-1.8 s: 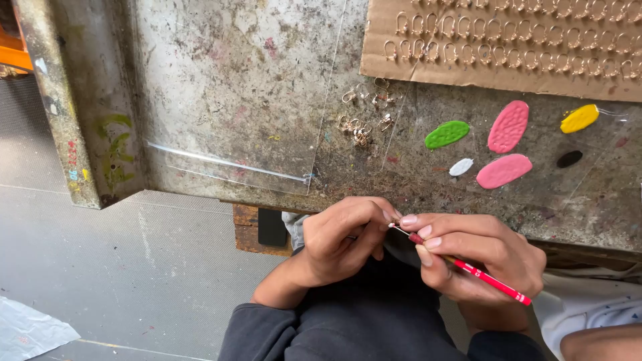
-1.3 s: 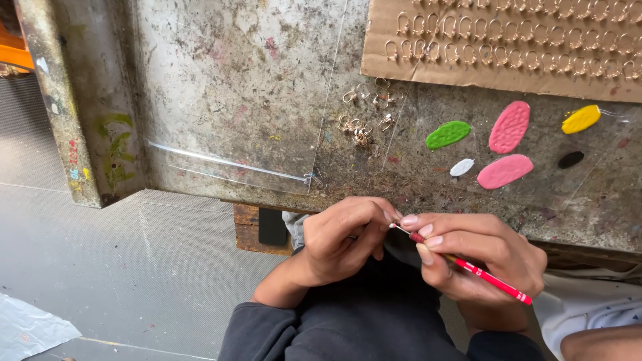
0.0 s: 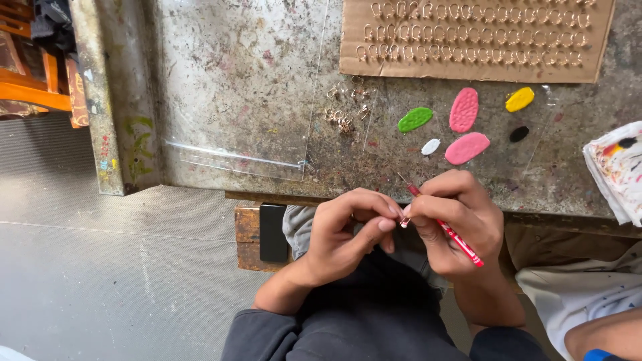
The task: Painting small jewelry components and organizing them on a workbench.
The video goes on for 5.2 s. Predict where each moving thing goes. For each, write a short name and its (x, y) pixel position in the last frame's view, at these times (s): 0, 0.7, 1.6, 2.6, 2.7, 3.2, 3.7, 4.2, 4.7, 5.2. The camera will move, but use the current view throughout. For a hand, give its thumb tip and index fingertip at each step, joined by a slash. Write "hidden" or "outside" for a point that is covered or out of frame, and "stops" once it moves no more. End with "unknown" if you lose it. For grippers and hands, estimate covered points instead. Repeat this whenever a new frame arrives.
red fine-tipped paint tool: (444, 226) (530, 236) (611, 226) (607, 160) (608, 161) (603, 178) (434, 217) (426, 222) stops
small gold earring: (404, 222) (378, 224) (364, 210) (366, 201) (367, 199) (367, 192) (363, 194) stops
left hand: (391, 218)/(394, 215) (371, 219)/(368, 220) (355, 203)/(357, 209) (359, 191)/(358, 199) (360, 190)/(359, 195) (358, 182)/(361, 188) (354, 186)/(357, 193) stops
right hand: (412, 208)/(409, 212) (538, 250)/(545, 207) (640, 251)/(616, 237) (558, 133)/(561, 137) (560, 131)/(561, 137) (568, 154)/(578, 158) (386, 202)/(396, 202) (380, 206)/(387, 207) stops

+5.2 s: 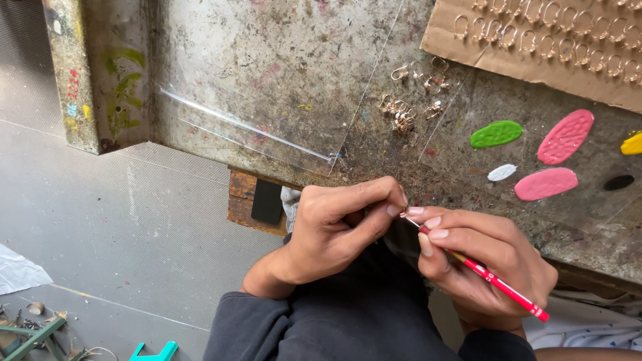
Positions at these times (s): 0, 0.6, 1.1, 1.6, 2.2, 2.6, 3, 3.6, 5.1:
red fine-tipped paint tool: (480, 270) outside outside outside (480, 279) (468, 277) stops
right hand: (424, 235)/(434, 235) (641, 228)/(630, 224) outside outside (425, 237)/(436, 243) (420, 239)/(433, 242) (416, 241)/(433, 241) (417, 246)/(434, 242) (421, 253)/(438, 241)

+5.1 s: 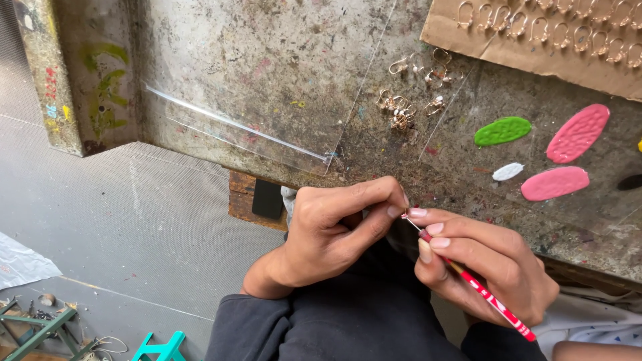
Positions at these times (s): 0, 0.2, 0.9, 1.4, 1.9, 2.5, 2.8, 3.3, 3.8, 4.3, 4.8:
red fine-tipped paint tool: (475, 282) (475, 281) (474, 284) (475, 283) (549, 318) outside outside outside outside outside outside
small gold earring: (404, 216) (404, 215) (405, 216) (404, 216) (411, 215) (398, 219) (399, 223) (414, 225) (411, 221) (412, 213) (416, 213)
left hand: (392, 206)/(399, 204) (394, 207)/(400, 206) (394, 206)/(400, 206) (394, 206)/(400, 206) (403, 202)/(403, 208) (389, 208)/(388, 210) (390, 210)/(388, 211) (404, 214)/(402, 225) (404, 208)/(401, 216) (403, 202)/(402, 210) (407, 201)/(404, 210)
right hand: (426, 254)/(445, 243) (424, 250)/(443, 245) (426, 250)/(443, 245) (426, 247)/(444, 244) (500, 267)/(519, 279) outside outside outside outside outside outside

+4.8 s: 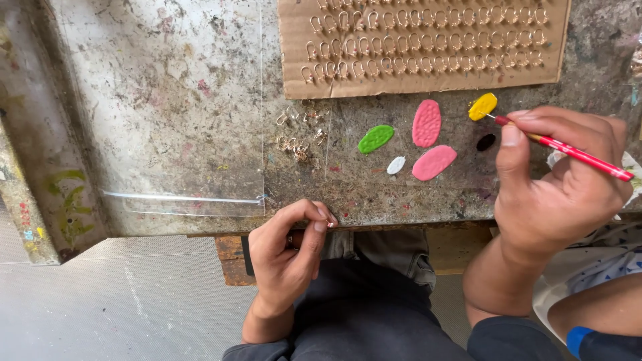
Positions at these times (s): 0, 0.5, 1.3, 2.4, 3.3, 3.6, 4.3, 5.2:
red fine-tipped paint tool: (563, 147) (409, 255) (384, 258) (395, 266) (546, 152) (502, 239) (385, 259) (385, 257)
right hand: (519, 116)/(521, 122) (357, 234)/(371, 243) (343, 239)/(351, 242) (355, 254)/(365, 246) (499, 121)/(511, 129) (446, 221)/(454, 209) (343, 238)/(352, 240) (345, 240)/(355, 237)

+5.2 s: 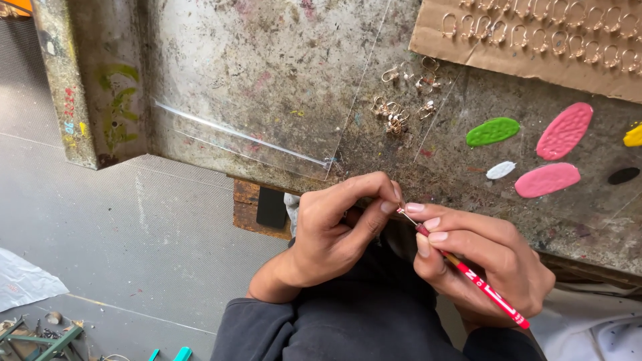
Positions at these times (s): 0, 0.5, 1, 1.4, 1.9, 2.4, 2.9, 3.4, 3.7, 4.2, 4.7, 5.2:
red fine-tipped paint tool: (468, 273) (467, 272) (466, 273) (466, 274) (466, 274) (464, 278) (518, 307) outside outside outside (517, 282) (482, 258)
left hand: (390, 200)/(393, 203) (390, 200)/(391, 205) (388, 200)/(390, 204) (389, 201)/(390, 206) (389, 201)/(390, 206) (388, 201)/(390, 205) (387, 206)/(390, 206) (385, 209)/(390, 212) (389, 205)/(388, 210) (390, 205)/(390, 209) (386, 208)/(391, 208) (385, 212)/(391, 208)
right hand: (420, 237)/(436, 238) (421, 239)/(437, 240) (420, 240)/(435, 242) (419, 240)/(435, 242) (422, 240)/(437, 239) (419, 248)/(437, 245) (473, 263)/(489, 264) outside outside outside (449, 251)/(470, 257) (420, 225)/(434, 234)

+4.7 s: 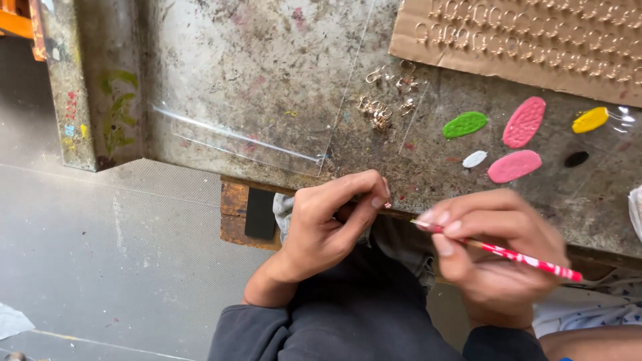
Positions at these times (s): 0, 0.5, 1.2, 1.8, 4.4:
red fine-tipped paint tool: (500, 251) (468, 233) (467, 234) (502, 254) outside
right hand: (439, 230)/(457, 233) (411, 208)/(423, 217) (411, 208)/(424, 216) (447, 229)/(464, 226) (624, 238)/(630, 242)

